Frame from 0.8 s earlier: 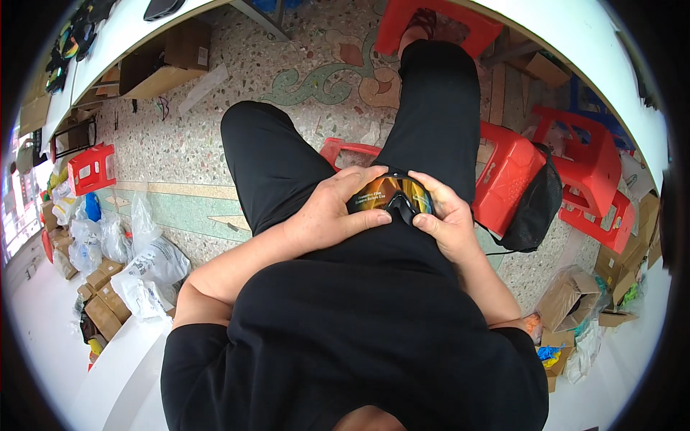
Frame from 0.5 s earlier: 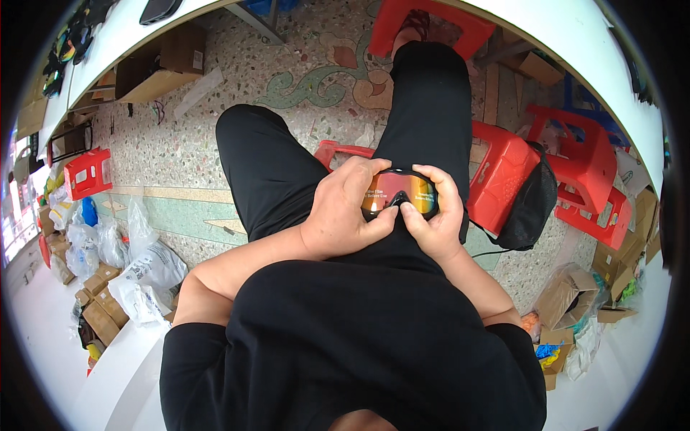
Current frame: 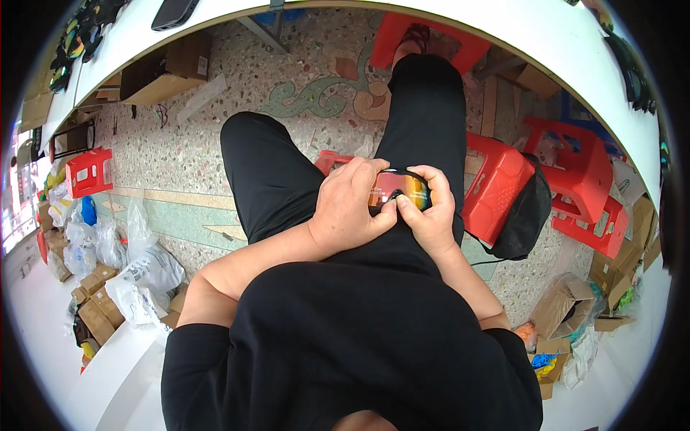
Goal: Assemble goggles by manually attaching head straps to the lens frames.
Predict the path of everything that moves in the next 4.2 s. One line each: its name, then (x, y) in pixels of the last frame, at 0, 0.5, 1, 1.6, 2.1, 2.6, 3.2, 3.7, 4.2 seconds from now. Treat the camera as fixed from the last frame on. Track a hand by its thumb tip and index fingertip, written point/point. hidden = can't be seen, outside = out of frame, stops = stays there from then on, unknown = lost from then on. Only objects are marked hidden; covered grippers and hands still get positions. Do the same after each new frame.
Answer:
black goggles with mirrored lens: (398, 190) (390, 190) (399, 202) (473, 146) (621, 71) (614, 60) (630, 72) stops
left hand: (387, 202)/(384, 163) (390, 217)/(374, 152) (391, 228)/(386, 165) (318, 373)/(334, 374) unknown
right hand: (399, 197)/(413, 171) (410, 199)/(415, 168) (419, 223)/(452, 186) (499, 174)/(511, 165) (627, 108)/(628, 113) (616, 89)/(633, 109) unknown

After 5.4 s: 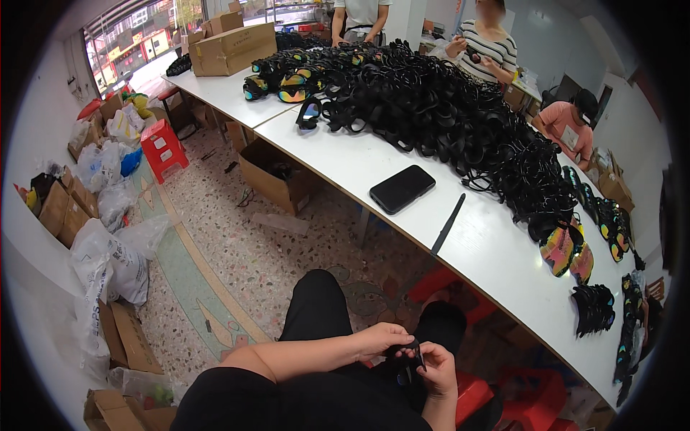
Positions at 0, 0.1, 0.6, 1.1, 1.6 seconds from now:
rainbow mirrored lens: (417, 357) (417, 358) (409, 340) stops
black goggle frame: (399, 353) (397, 353) (394, 334) (402, 329) (404, 332)
left hand: (413, 337)/(409, 345) (408, 330)/(406, 338) (404, 310)/(403, 313) stops
right hand: (415, 371)/(416, 352) (415, 368)/(418, 350) (408, 355)/(421, 341) (410, 357)/(426, 344) (412, 357)/(429, 342)

